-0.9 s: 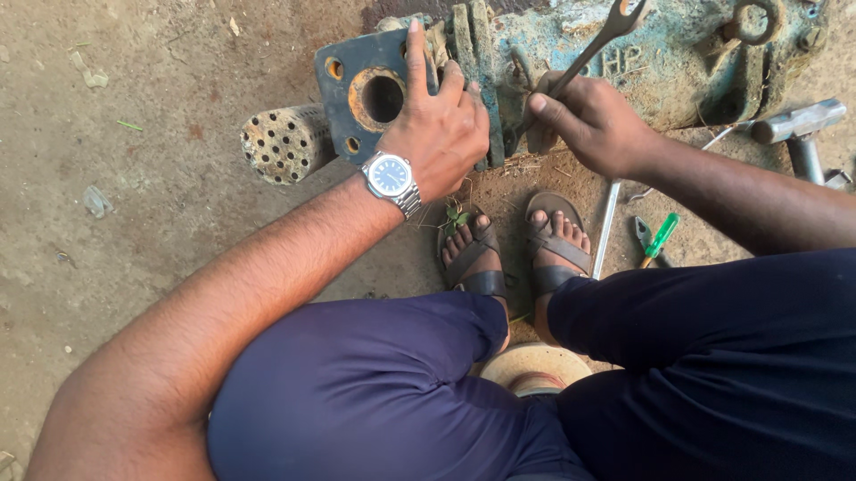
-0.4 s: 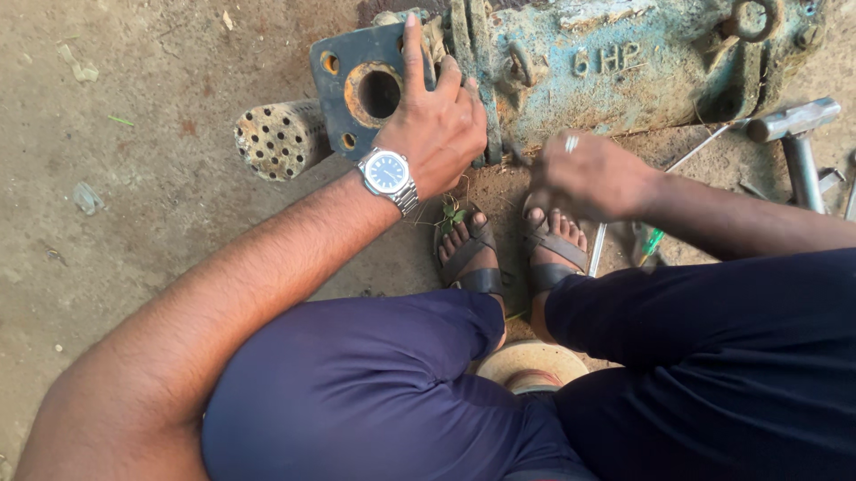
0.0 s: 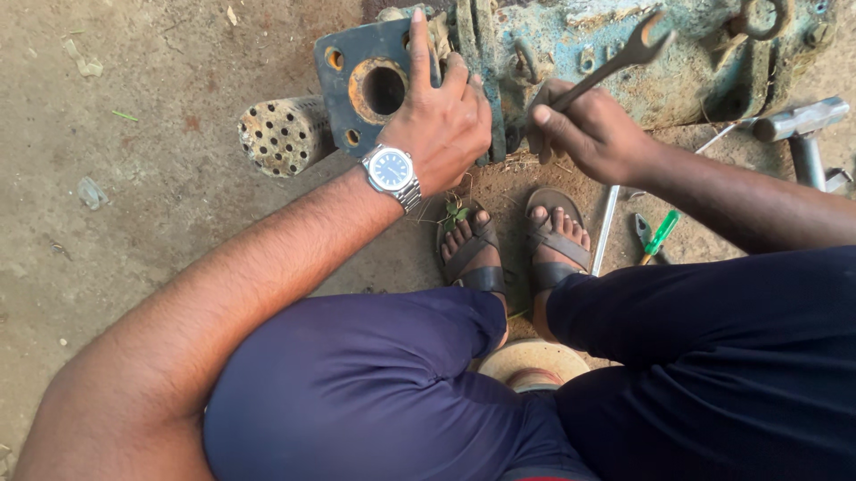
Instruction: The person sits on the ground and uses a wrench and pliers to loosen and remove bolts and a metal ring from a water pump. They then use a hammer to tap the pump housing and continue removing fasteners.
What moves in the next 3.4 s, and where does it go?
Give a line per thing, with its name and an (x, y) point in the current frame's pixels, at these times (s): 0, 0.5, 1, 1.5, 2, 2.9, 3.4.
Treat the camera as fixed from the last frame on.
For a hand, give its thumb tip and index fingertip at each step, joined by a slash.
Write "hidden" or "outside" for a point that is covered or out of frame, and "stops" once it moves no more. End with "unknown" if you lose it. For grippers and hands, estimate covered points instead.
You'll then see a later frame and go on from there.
dark steel open-ended wrench: (588, 83) (581, 210) (591, 66) (601, 77) (607, 111) (593, 71) (586, 209)
right hand: (538, 111)/(543, 137) (543, 194)/(542, 182) (550, 91)/(548, 110) (555, 102)/(549, 115) (555, 126)/(551, 142) (552, 96)/(553, 122) (545, 191)/(551, 180)

